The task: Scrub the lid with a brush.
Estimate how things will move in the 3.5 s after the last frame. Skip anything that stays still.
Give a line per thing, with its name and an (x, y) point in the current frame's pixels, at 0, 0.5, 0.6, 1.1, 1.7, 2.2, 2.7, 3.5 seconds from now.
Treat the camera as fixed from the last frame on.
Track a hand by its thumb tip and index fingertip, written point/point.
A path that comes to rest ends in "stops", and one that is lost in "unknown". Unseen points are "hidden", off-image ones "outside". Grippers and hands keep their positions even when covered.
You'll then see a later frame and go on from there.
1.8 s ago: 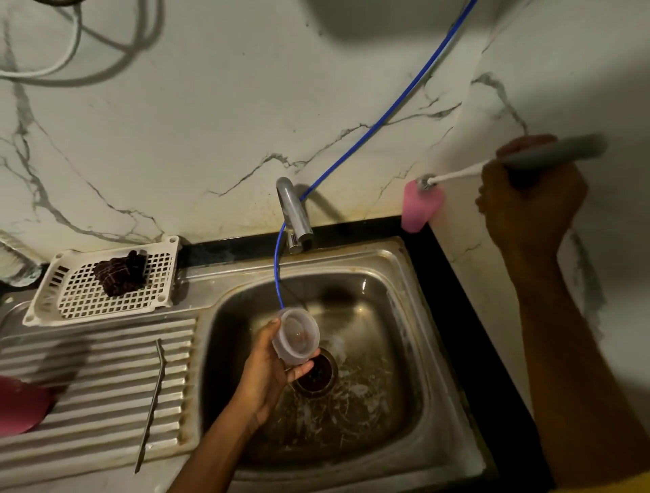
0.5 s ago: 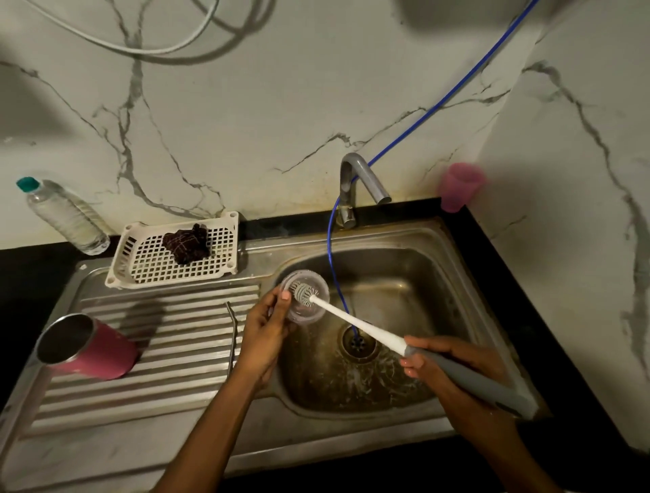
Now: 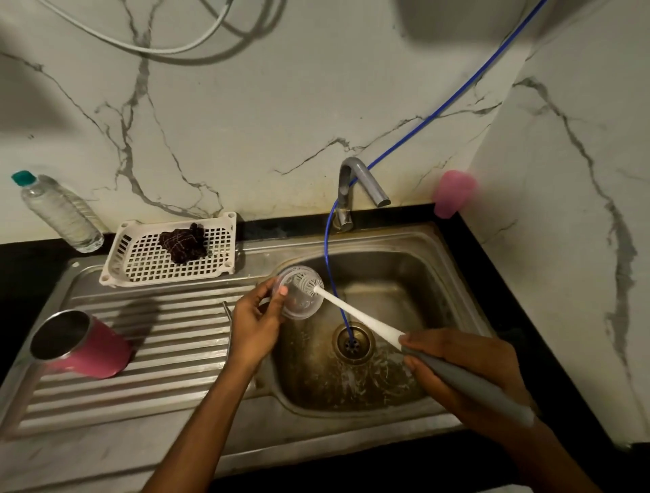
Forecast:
clear round plastic lid: (300, 292) (289, 286) (289, 288) (296, 276) (310, 281) (311, 284) (315, 282) (298, 282)
grey and white bottle brush: (394, 353) (382, 365) (386, 364) (389, 368) (402, 355) (443, 316) (448, 333) (420, 336)
left hand: (288, 281)/(288, 275) (274, 284)/(267, 269) (277, 287)/(270, 270) (282, 278)/(271, 262) (302, 279)/(291, 262) (299, 284)/(288, 264) (307, 282)/(298, 261) (289, 277)/(282, 264)

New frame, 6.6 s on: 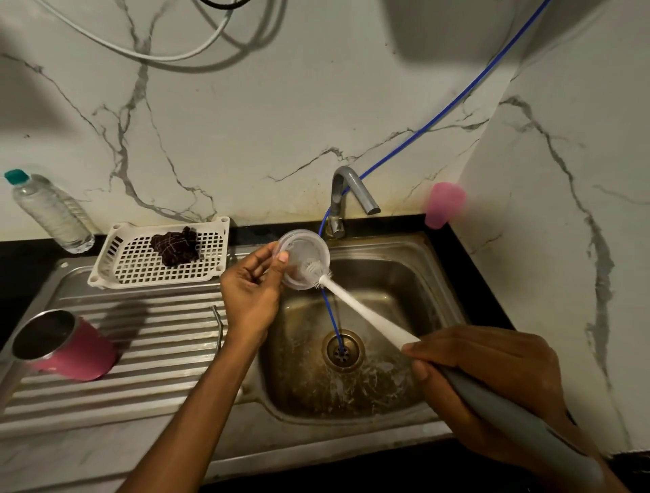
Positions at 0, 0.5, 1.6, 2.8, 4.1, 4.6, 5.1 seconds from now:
clear round plastic lid: hidden hidden (315, 265) (313, 261) (294, 257) (302, 247) (320, 255)
grey and white bottle brush: hidden hidden (443, 328) (450, 337) (416, 320) (444, 305) (465, 310)

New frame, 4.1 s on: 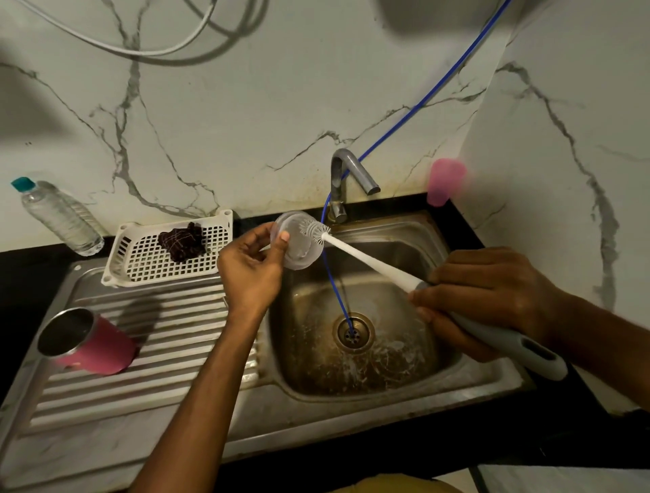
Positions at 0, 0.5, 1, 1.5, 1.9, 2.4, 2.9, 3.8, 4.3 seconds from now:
clear round plastic lid: (298, 240) (305, 229) (323, 236) (340, 243) (336, 243) (311, 238) (315, 252) (311, 249) (321, 252)
grey and white bottle brush: (419, 288) (446, 270) (468, 277) (485, 303) (481, 302) (450, 298) (437, 288) (440, 256) (471, 275)
left hand: (287, 232)/(280, 221) (291, 232)/(279, 221) (318, 241)/(301, 220) (333, 250)/(317, 225) (327, 248)/(311, 225) (299, 238)/(289, 222) (303, 245)/(295, 234) (300, 249)/(284, 241) (309, 256)/(294, 237)
right hand: (415, 299)/(410, 295) (466, 260)/(455, 266) (493, 263)/(477, 268) (514, 291)/(492, 291) (518, 292)/(486, 292) (481, 288)/(460, 294) (436, 300)/(428, 298) (449, 242)/(437, 251) (497, 256)/(482, 265)

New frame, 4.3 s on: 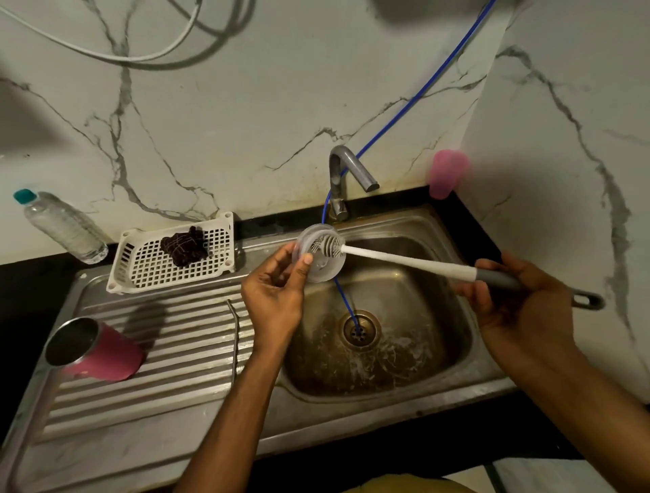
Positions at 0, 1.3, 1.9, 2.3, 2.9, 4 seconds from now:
clear round plastic lid: (320, 253) (336, 310) (309, 291) (302, 280) (343, 292) (322, 290)
grey and white bottle brush: (473, 273) (375, 286) (411, 325) (426, 357) (414, 331) (449, 348)
left hand: (308, 258)/(292, 240) (358, 336)/(331, 297) (332, 313)/(296, 280) (322, 302)/(289, 263) (362, 323)/(334, 274) (312, 286)/(304, 281)
right hand: (500, 253)/(485, 262) (363, 310)/(370, 293) (430, 346)/(413, 326) (444, 384)/(428, 365) (433, 347)/(414, 330) (469, 364)/(449, 350)

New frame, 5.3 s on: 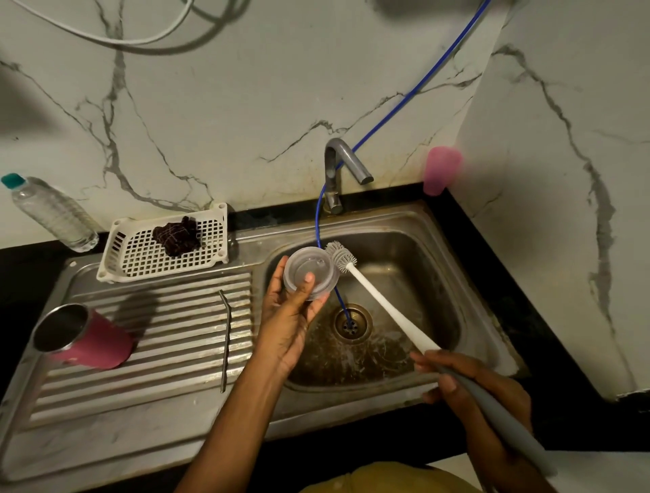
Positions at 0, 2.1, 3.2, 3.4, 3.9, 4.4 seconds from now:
clear round plastic lid: (311, 272) (307, 282) (306, 268) (309, 285) (342, 326) (332, 328)
grey and white bottle brush: (431, 350) (418, 348) (427, 346) (433, 326) (365, 303) (357, 304)
left hand: (313, 280)/(298, 256) (311, 283)/(293, 271) (309, 283)/(296, 269) (305, 310)/(301, 281) (320, 343)/(335, 329) (356, 369)/(316, 298)
right hand: (438, 373)/(427, 358) (432, 376)/(418, 356) (442, 368)/(425, 355) (446, 343)/(434, 334) (349, 318)/(363, 309) (342, 320)/(358, 309)

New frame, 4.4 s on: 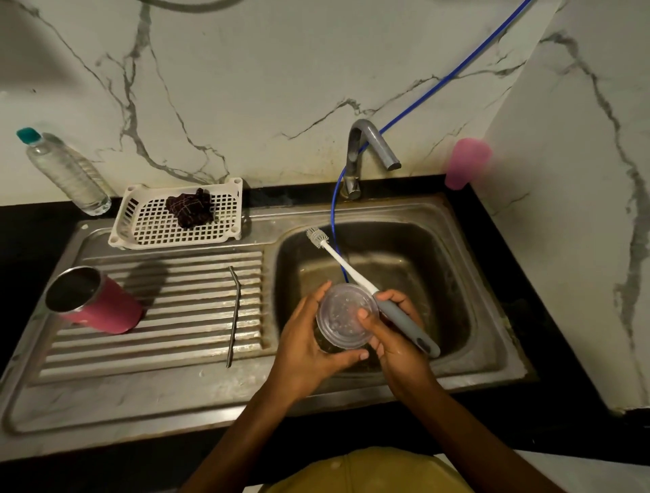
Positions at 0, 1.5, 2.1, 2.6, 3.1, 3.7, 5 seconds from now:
clear round plastic lid: (347, 315) (300, 277) (294, 263) (293, 260) (298, 253) (294, 242) (286, 256)
grey and white bottle brush: (375, 294) (402, 379) (407, 337) (410, 335) (412, 316) (399, 302) (386, 295)
left hand: (369, 358)/(332, 283) (321, 303)/(289, 248) (315, 290)/(287, 234) (315, 283)/(287, 233) (320, 276)/(288, 228) (319, 264)/(283, 221) (310, 274)/(276, 244)
right hand: (359, 308)/(374, 298) (395, 463)/(391, 418) (413, 360)/(393, 314) (415, 347)/(401, 306) (418, 327)/(409, 290) (403, 311)/(393, 274) (390, 298)/(379, 276)

